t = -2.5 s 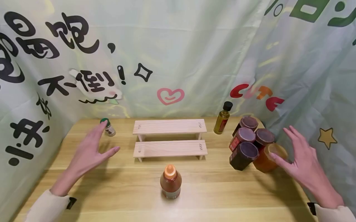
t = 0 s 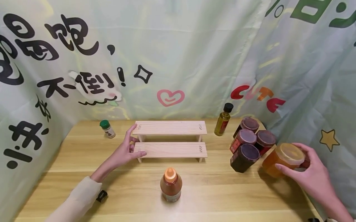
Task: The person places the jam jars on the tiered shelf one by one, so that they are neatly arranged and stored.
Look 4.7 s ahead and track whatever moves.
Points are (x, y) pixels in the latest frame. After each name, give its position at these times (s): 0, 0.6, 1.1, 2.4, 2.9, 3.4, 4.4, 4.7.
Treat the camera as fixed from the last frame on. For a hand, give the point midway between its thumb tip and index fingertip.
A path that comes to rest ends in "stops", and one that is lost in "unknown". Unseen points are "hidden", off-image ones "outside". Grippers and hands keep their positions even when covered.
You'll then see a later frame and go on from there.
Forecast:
orange jam jar: (283, 160) (287, 145) (276, 132) (215, 118) (190, 117) (173, 118) (156, 117) (156, 117)
right hand: (289, 156) (300, 140) (287, 127) (220, 113) (195, 112) (176, 112) (159, 112) (159, 112)

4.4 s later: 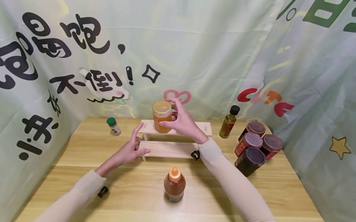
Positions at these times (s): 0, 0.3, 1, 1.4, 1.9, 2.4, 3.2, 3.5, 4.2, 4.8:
right hand: (166, 111) (165, 111) (171, 112) (182, 110) (204, 115) (228, 123) (260, 147) (264, 155) (258, 159) (257, 160)

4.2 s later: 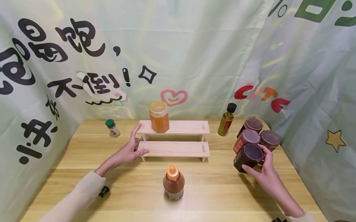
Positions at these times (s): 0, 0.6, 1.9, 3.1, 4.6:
dark purple jam jar: (248, 158) (248, 159) (224, 131) (192, 116) (191, 117)
right hand: (256, 156) (254, 156) (231, 128) (197, 112) (216, 114)

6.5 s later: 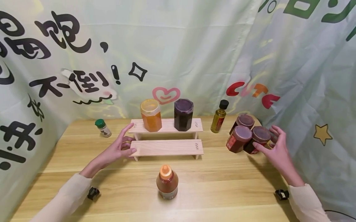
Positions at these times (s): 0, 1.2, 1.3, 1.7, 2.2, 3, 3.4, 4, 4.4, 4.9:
dark red jam jar with pink label: (257, 140) (258, 141) (260, 142) (267, 144) (270, 142) (256, 139) (237, 136) (210, 137) (191, 139) (169, 141)
right hand: (269, 134) (265, 138) (268, 138) (275, 139) (281, 138) (266, 136) (246, 134) (217, 134) (197, 138) (174, 140)

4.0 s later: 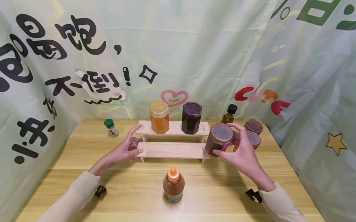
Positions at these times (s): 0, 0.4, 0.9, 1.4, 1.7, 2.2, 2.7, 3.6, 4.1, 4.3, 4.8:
dark red jam jar with pink label: (219, 140) (199, 142) (177, 143) (162, 143) (157, 143) (152, 142) stops
right hand: (224, 138) (204, 141) (181, 142) (165, 142) (160, 141) (156, 141) (157, 141) (171, 140) (193, 139) (205, 140) (240, 141)

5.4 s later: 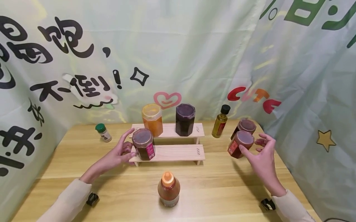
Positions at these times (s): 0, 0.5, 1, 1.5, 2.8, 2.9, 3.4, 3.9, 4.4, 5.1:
red jam jar with orange-red label: (240, 144) (241, 144) (241, 145) (240, 149) (210, 149) (207, 149) (189, 149) (176, 149) (172, 148) (170, 144)
right hand: (253, 141) (246, 142) (247, 142) (248, 144) (217, 146) (214, 146) (194, 147) (182, 147) (177, 146) (176, 143)

